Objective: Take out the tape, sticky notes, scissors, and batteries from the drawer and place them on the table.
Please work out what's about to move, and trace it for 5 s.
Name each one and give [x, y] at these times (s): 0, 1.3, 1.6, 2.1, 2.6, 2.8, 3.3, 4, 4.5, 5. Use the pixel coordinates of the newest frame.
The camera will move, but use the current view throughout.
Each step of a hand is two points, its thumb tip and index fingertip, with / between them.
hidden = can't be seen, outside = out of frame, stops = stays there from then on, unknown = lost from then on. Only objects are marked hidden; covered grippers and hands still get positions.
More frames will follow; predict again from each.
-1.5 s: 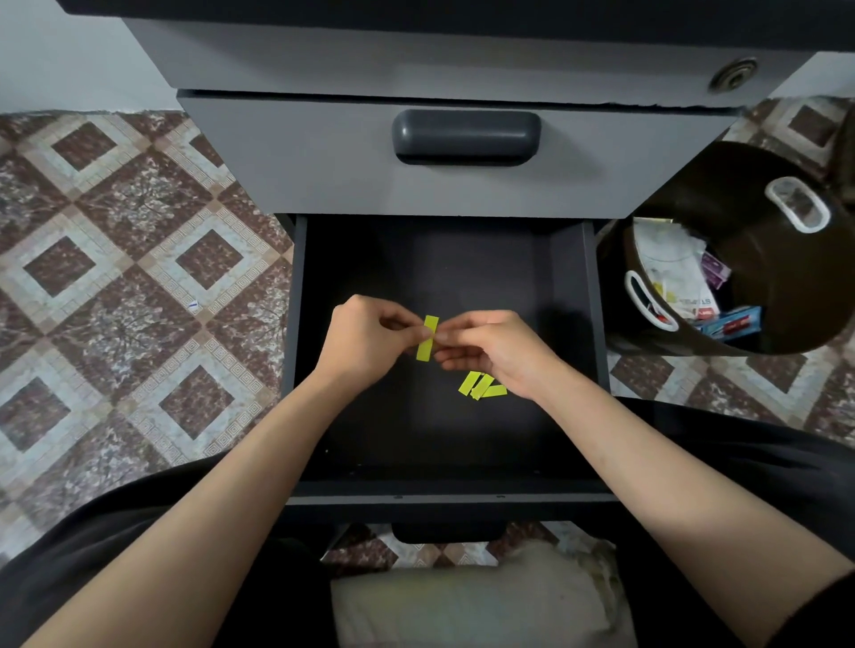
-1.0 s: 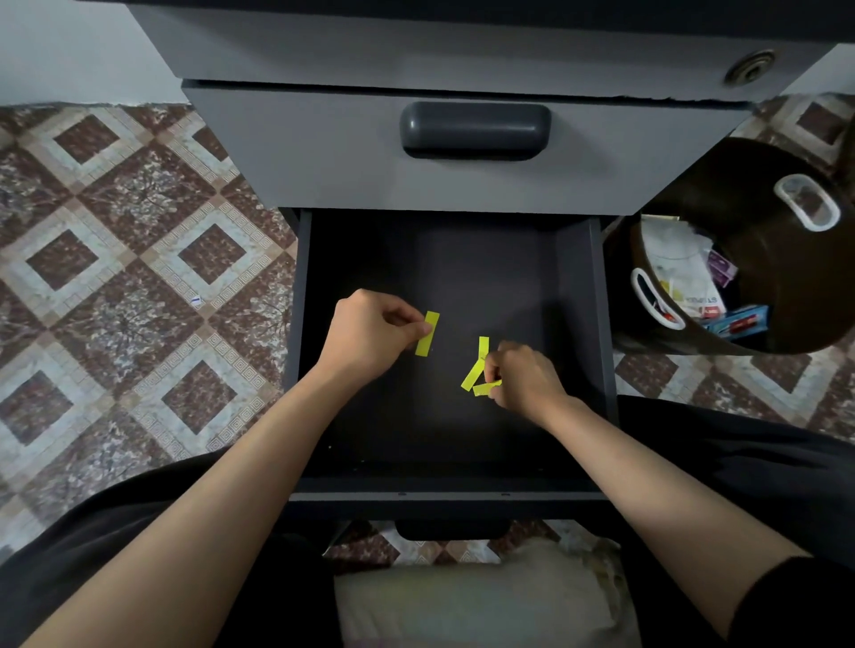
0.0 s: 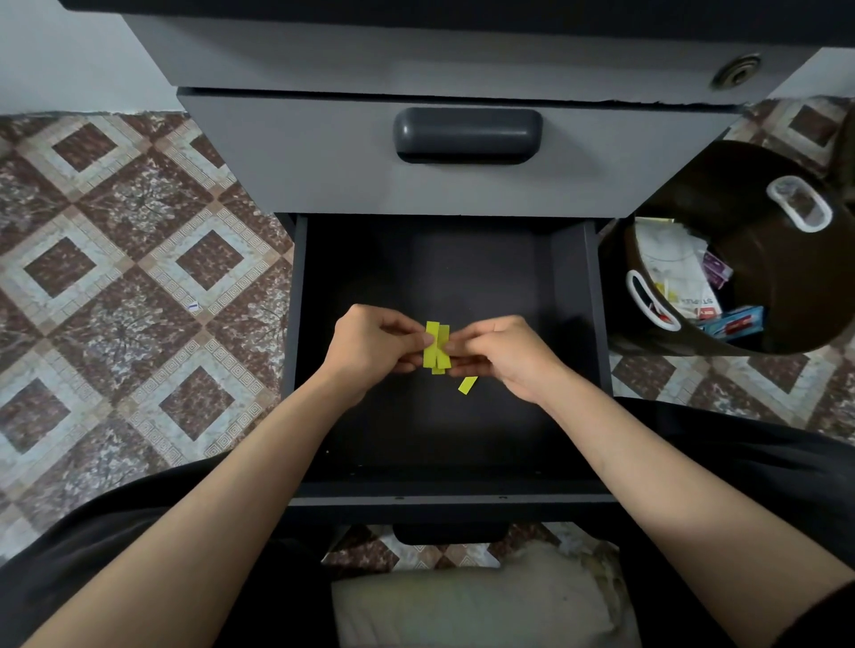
stack of yellow paper strips: [434, 346] [426, 335] [427, 338] [427, 338] [429, 336] [427, 337] [438, 335] [435, 324] [441, 329] [437, 339]
pair of yellow paper strips: [468, 383] [476, 365] [470, 359] [462, 353] [460, 354] [459, 359] [449, 350] hidden hidden hidden
left hand: [432, 337]/[429, 336] [426, 329]/[423, 321] [427, 329]/[425, 321] [428, 329]/[426, 319] [429, 324]/[429, 316] [429, 325]/[428, 317] [437, 327]/[430, 318] [432, 314]/[424, 314] [428, 331]/[442, 270] [435, 324]/[427, 328]
right hand: [443, 350]/[441, 347] [467, 375]/[494, 358] [483, 373]/[473, 354] [482, 353]/[468, 348] [468, 356]/[468, 343] [471, 358]/[467, 358] [443, 330]/[440, 324] [440, 321]/[430, 315] [448, 339]/[443, 306] [430, 349]/[427, 343]

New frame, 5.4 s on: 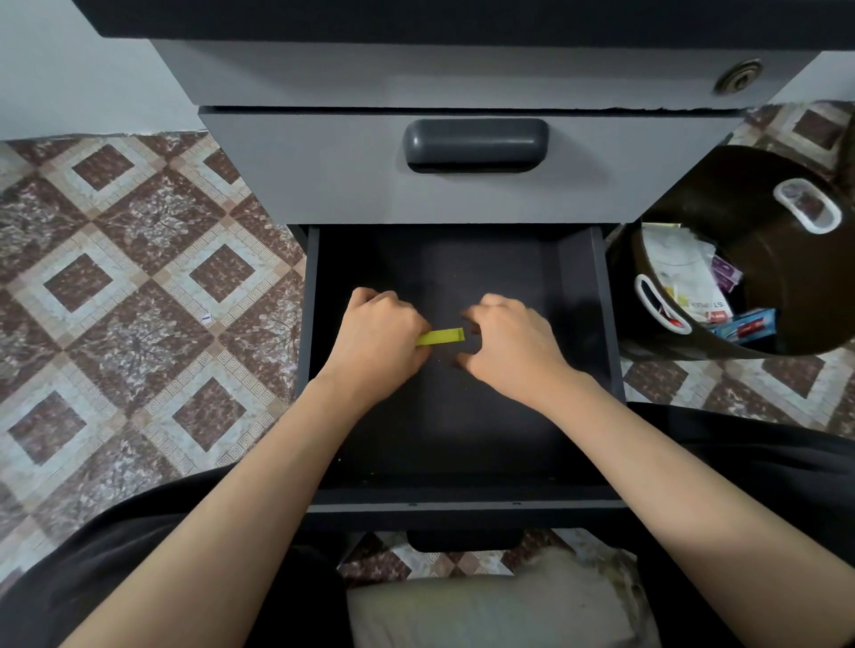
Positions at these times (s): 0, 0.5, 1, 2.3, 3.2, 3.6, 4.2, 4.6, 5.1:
stack of yellow paper strips: [441, 337] [441, 338] [437, 327] [841, 48] outside outside outside outside outside
left hand: [432, 326]/[427, 332] [438, 326]/[433, 330] [444, 326]/[444, 319] [657, 99]/outside [530, 64]/outside [518, 63]/outside [518, 63]/outside [511, 156]/[507, 141] [394, 510]/[390, 531]
right hand: [452, 346]/[460, 317] [461, 340]/[459, 325] [458, 335]/[451, 334] outside outside outside outside [834, 23]/[814, 59] [496, 537]/[530, 542]

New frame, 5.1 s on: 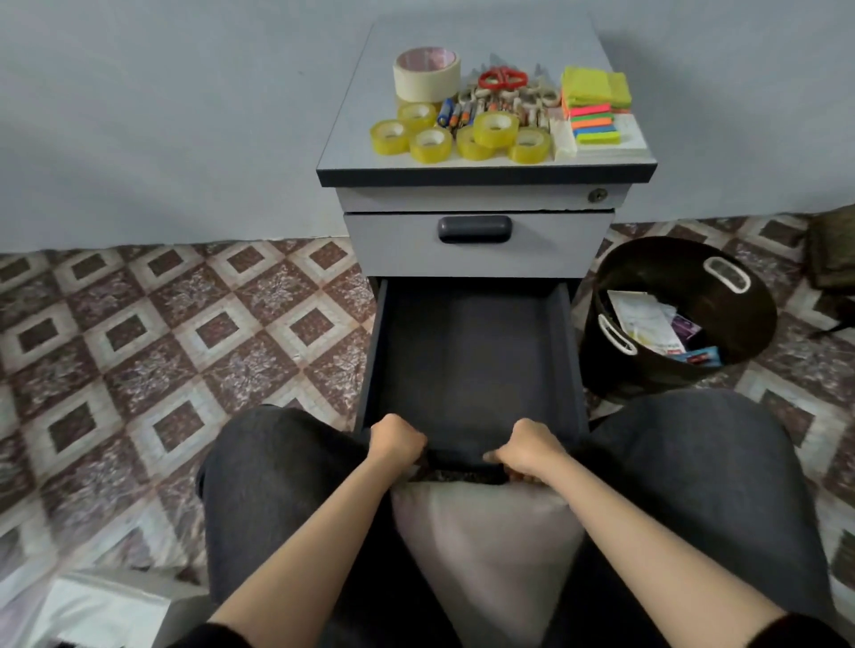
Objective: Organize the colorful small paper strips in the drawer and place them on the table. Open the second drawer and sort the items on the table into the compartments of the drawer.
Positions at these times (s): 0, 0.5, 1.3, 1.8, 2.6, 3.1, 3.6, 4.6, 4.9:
empty dark-lined drawer: [472, 374] [472, 374] [474, 354] [473, 323] [473, 300] [471, 297] [468, 283] hidden hidden
drawer with cardboard dividers: [476, 244] [476, 244] [476, 244] [476, 244] [476, 244] [475, 246] [475, 247] [477, 278] [476, 295]
left hand: [420, 436]/[416, 452] [423, 435]/[403, 439] [444, 369]/[442, 391] [444, 320]/[446, 337] [436, 230]/[456, 243] [450, 235]/[461, 241] [449, 233]/[459, 240] [447, 286]/[457, 308] [444, 331]/[462, 363]
right hand: [484, 454]/[508, 463] [488, 448]/[507, 458] [497, 368]/[503, 402] [494, 315]/[503, 339] [486, 293]/[481, 315] [487, 288]/[479, 307] [486, 278]/[471, 287] [500, 281]/[490, 311] [506, 320]/[491, 366]

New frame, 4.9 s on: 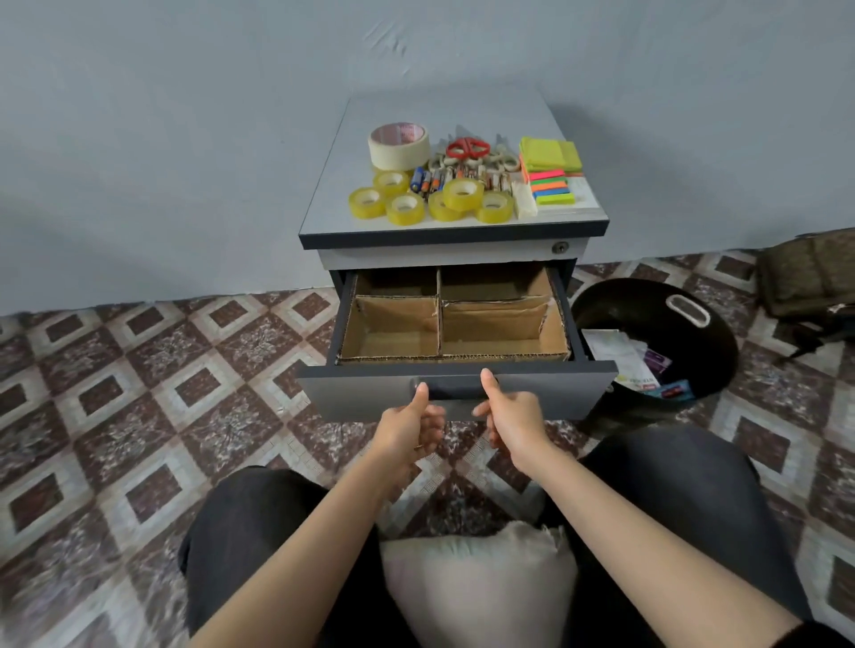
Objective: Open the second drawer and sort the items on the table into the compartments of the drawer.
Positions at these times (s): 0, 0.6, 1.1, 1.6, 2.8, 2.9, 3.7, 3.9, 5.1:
drawer with cardboard dividers: [456, 343] [454, 338] [455, 367] [454, 370] [475, 373] [466, 371] stops
yellowish clear tape roll: [367, 203] [367, 203] [367, 203] [367, 203] [367, 203] [367, 203] [367, 203] [367, 203] [419, 277]
yellowish clear tape roll: [462, 195] [462, 195] [462, 195] [462, 195] [462, 195] [462, 195] [472, 196] [471, 196] [544, 299]
left hand: [426, 381]/[445, 412] [435, 378]/[410, 342] [436, 447]/[405, 409] [442, 445]/[407, 421] [457, 475]/[428, 441] [462, 430]/[433, 428] [378, 249]/[367, 217] [377, 244]/[370, 220] [435, 292]/[430, 248]
right hand: [484, 368]/[474, 413] [447, 386]/[467, 343] [444, 458]/[462, 398] [437, 442]/[462, 407] [460, 486]/[475, 442] [453, 431]/[465, 413] [464, 197]/[494, 175] [451, 195]/[488, 179] [526, 313]/[545, 284]

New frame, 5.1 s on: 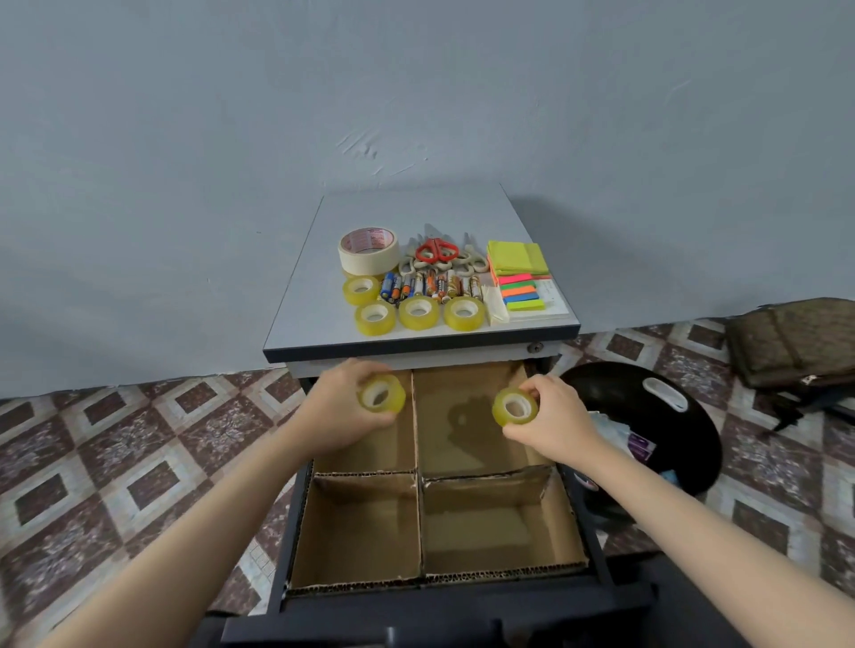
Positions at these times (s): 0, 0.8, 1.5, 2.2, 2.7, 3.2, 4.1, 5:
yellowish clear tape roll: [381, 394] [479, 411] [486, 403] stops
yellowish clear tape roll: [514, 408] [535, 424] [534, 425] [487, 433] [496, 452] [504, 454] stops
left hand: [398, 410]/[393, 360] [487, 422]/[475, 412] [488, 420]/[475, 382] [436, 435]/[421, 389] [435, 437]/[416, 388] [435, 440]/[417, 394] [316, 323]/[315, 310] [383, 286]/[384, 256]
right hand: [496, 425]/[514, 391] [525, 441]/[531, 404] [522, 442]/[529, 404] [476, 446]/[478, 404] [505, 453]/[502, 446] [501, 416]/[497, 419] [453, 287]/[447, 290] [442, 293]/[437, 258]

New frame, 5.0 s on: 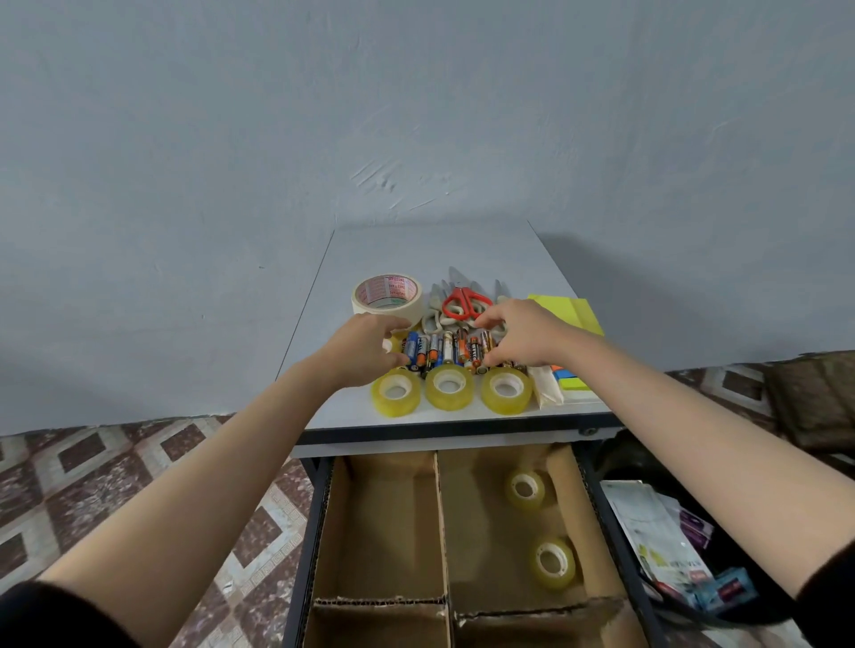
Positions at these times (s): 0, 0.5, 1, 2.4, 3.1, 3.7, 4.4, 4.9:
blue and silver battery: [410, 347] [410, 346] [389, 369] outside outside outside outside hidden
white and gold battery: hidden [486, 344] [475, 366] [413, 564] outside outside outside hidden
left hand: [408, 352]/[409, 313] [416, 358]/[421, 320] [392, 386]/[402, 343] outside [283, 603]/[306, 555] [288, 595]/[319, 550] [335, 585]/[324, 538] [380, 442]/[382, 412]
right hand: [480, 362]/[472, 317] [482, 364]/[469, 322] [470, 383]/[464, 348] [413, 569]/[401, 537] outside outside outside [503, 424]/[496, 428]

